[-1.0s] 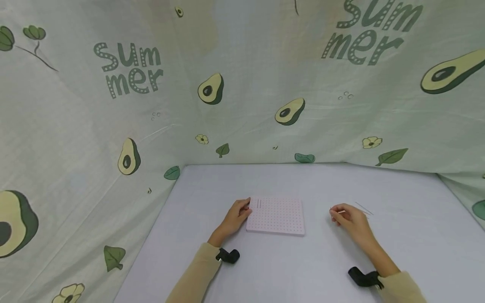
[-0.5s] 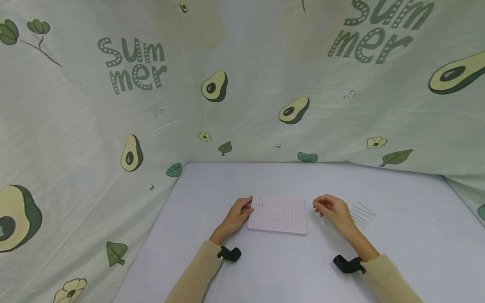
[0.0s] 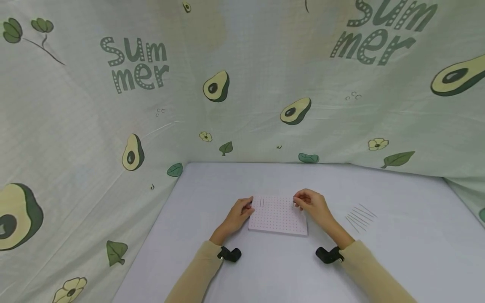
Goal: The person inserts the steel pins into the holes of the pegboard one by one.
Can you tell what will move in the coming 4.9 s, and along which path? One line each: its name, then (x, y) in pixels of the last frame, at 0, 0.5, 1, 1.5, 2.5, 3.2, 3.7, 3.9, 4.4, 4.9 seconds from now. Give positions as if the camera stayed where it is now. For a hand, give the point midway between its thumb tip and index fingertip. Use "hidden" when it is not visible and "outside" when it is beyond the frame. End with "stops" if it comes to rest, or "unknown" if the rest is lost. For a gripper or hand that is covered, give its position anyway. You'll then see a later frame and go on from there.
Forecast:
thin steel pin: (293, 203) (277, 201) (269, 202) stops
right hand: (297, 201) (281, 199) (273, 201) (270, 202) (285, 203) (315, 203) (334, 207) (342, 209) (356, 216) (359, 221)

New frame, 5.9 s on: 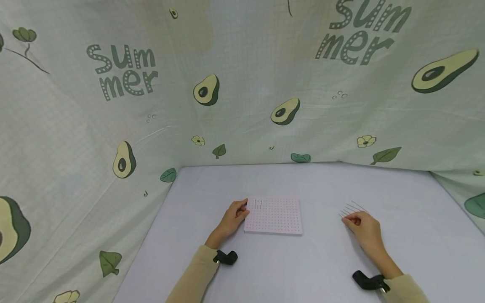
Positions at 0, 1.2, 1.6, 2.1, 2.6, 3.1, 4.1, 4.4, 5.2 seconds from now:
thin steel pin: (343, 219) (341, 218) (341, 217) (344, 213) (344, 209) (336, 212) (302, 202) (288, 202) (268, 204)
right hand: (350, 223) (350, 223) (350, 223) (352, 216) (351, 214) (343, 210) (309, 197) (295, 197) (273, 200)

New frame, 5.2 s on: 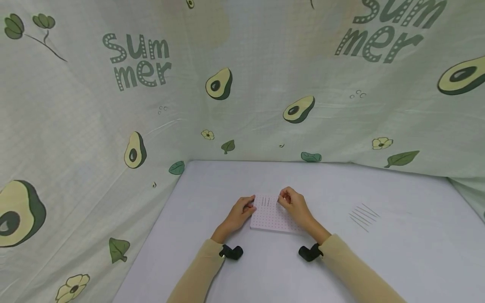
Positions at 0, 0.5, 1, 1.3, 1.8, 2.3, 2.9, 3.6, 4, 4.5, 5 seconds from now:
right hand: (282, 200) (277, 200) (276, 201) (274, 202) (275, 204) (284, 204) (310, 207) (332, 209) (348, 213) (362, 219) (366, 225)

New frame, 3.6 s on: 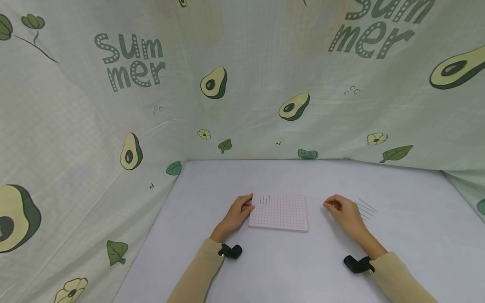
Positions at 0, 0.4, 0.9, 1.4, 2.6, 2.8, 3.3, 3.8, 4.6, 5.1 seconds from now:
thin steel pin: (355, 218) (355, 218) (355, 218) (355, 218) (355, 218) (355, 218) (355, 218) (353, 218) (352, 210) (342, 211)
right hand: (329, 206) (344, 208) (358, 214) (362, 219) (362, 221) (361, 221) (361, 222) (360, 221) (359, 211) (350, 207)

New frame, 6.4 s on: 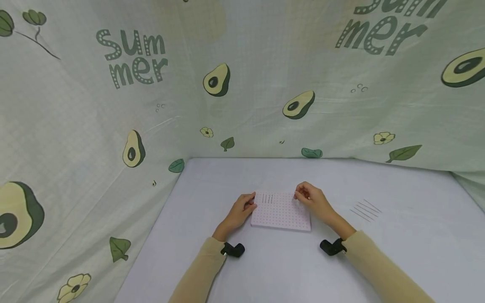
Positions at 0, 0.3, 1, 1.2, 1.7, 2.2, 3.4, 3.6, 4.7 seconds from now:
thin steel pin: (294, 198) (285, 197) (278, 199) stops
right hand: (299, 195) (291, 194) (282, 197) (280, 197) (278, 199) (278, 201) (322, 196) (330, 197) (366, 211)

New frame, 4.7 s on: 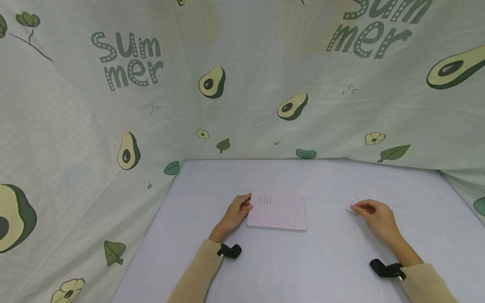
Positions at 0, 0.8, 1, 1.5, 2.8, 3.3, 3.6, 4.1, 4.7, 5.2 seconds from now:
thin steel pin: (351, 212) (351, 212) (351, 212) (351, 212) (348, 211) (350, 207) (350, 201) (344, 195) (317, 196) (293, 194)
right hand: (359, 209) (358, 215) (358, 215) (358, 217) (356, 216) (357, 212) (357, 203) (350, 197) (325, 193) (301, 192)

